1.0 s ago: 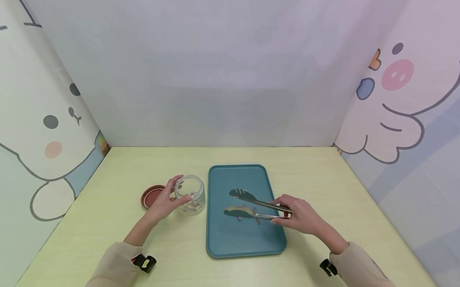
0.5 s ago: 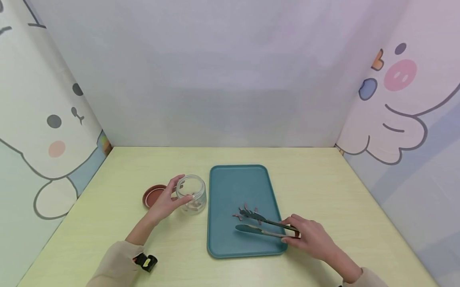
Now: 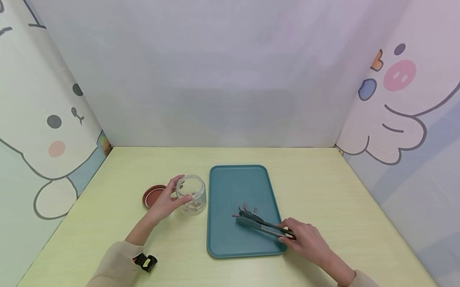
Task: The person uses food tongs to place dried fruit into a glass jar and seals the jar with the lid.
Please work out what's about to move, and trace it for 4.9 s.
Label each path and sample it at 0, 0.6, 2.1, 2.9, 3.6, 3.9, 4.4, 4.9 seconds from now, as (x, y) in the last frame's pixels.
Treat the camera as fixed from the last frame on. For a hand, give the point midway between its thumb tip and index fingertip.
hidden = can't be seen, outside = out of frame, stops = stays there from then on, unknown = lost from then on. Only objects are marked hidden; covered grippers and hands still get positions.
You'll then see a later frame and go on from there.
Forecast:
metal food tongs: (269, 228) (272, 226) (253, 190) (227, 192) (228, 188) (244, 185) (275, 200) (290, 219)
short dried fruit strip: (236, 216) (234, 215) (216, 178) (189, 183) hidden hidden hidden hidden
right hand: (281, 239) (281, 236) (266, 200) (238, 200) (239, 197) (255, 195) (285, 208) (301, 229)

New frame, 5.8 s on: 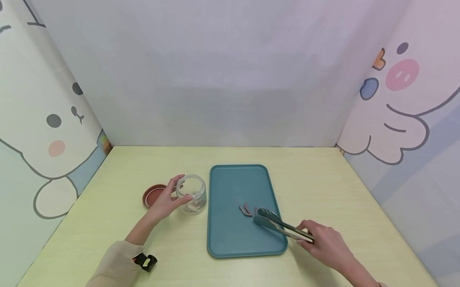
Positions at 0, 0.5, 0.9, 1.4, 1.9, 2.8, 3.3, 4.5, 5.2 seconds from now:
metal food tongs: (289, 229) (289, 229) (289, 227) (291, 213) (285, 197) (249, 186) (226, 191) (268, 194) (280, 218)
long dried fruit strip: (256, 211) (253, 211) (252, 208) (255, 193) (249, 177) (209, 169) (187, 176) hidden hidden
right hand: (300, 242) (298, 240) (298, 237) (299, 223) (294, 206) (258, 194) (235, 198) (277, 204) (289, 229)

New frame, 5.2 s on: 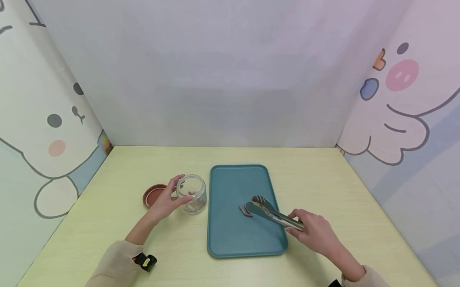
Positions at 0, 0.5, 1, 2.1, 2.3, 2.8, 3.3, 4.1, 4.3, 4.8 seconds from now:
metal food tongs: (280, 218) (278, 221) (279, 222) (276, 195) (270, 190) (249, 188) (231, 193) (243, 194) (253, 199) (279, 211)
small dried fruit strip: (247, 209) (247, 209) (246, 206) (240, 174) (235, 171) (214, 173) (194, 179) hidden hidden hidden
right hand: (289, 229) (287, 232) (288, 233) (283, 204) (277, 200) (258, 198) (241, 202) (253, 202) (263, 206) (289, 217)

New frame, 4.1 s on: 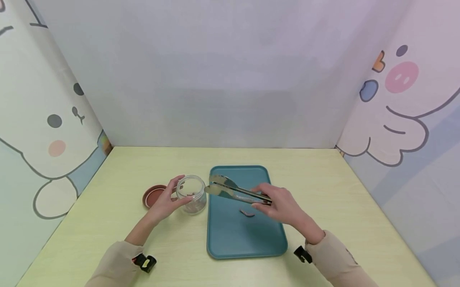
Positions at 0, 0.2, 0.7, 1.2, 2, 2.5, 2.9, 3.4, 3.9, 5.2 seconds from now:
metal food tongs: (243, 195) (253, 199) (279, 212) (287, 217) (284, 217) (285, 214) (287, 209) (282, 199) (262, 192) (234, 190)
curved dried fruit strip: (247, 214) (247, 214) (247, 214) (247, 214) (246, 211) (248, 205) (250, 195) (245, 185) (225, 178) hidden
right hand: (253, 203) (263, 207) (289, 218) (299, 224) (294, 225) (294, 223) (296, 217) (292, 208) (274, 200) (244, 199)

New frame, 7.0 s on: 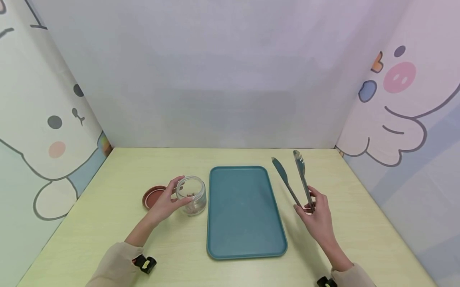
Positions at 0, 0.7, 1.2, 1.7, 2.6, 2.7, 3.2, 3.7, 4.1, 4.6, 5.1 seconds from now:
metal food tongs: (300, 191) (309, 199) (310, 208) (309, 212) stops
right hand: (305, 199) (314, 204) (314, 209) (314, 212) (308, 203) (303, 199) (269, 190) (239, 195) (224, 190) (211, 193) (204, 194)

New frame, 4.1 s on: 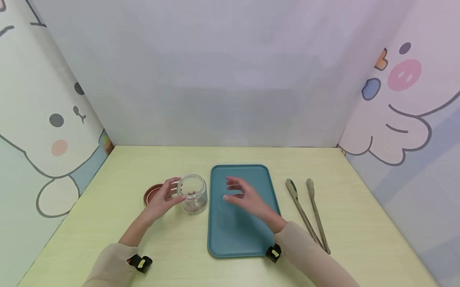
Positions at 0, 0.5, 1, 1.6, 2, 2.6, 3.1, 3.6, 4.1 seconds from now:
clear glass jar: (193, 195) (193, 195) (193, 195) (193, 195) (193, 195) (192, 195) (193, 194) (193, 193) (201, 189)
left hand: (181, 189) (180, 190) (175, 190) (146, 188) (144, 202) (150, 202) (153, 201) (149, 199) (145, 192)
right hand: (225, 189) (212, 191) (204, 192) (201, 194) (198, 194) (194, 194) (193, 195) (194, 193) (203, 188)

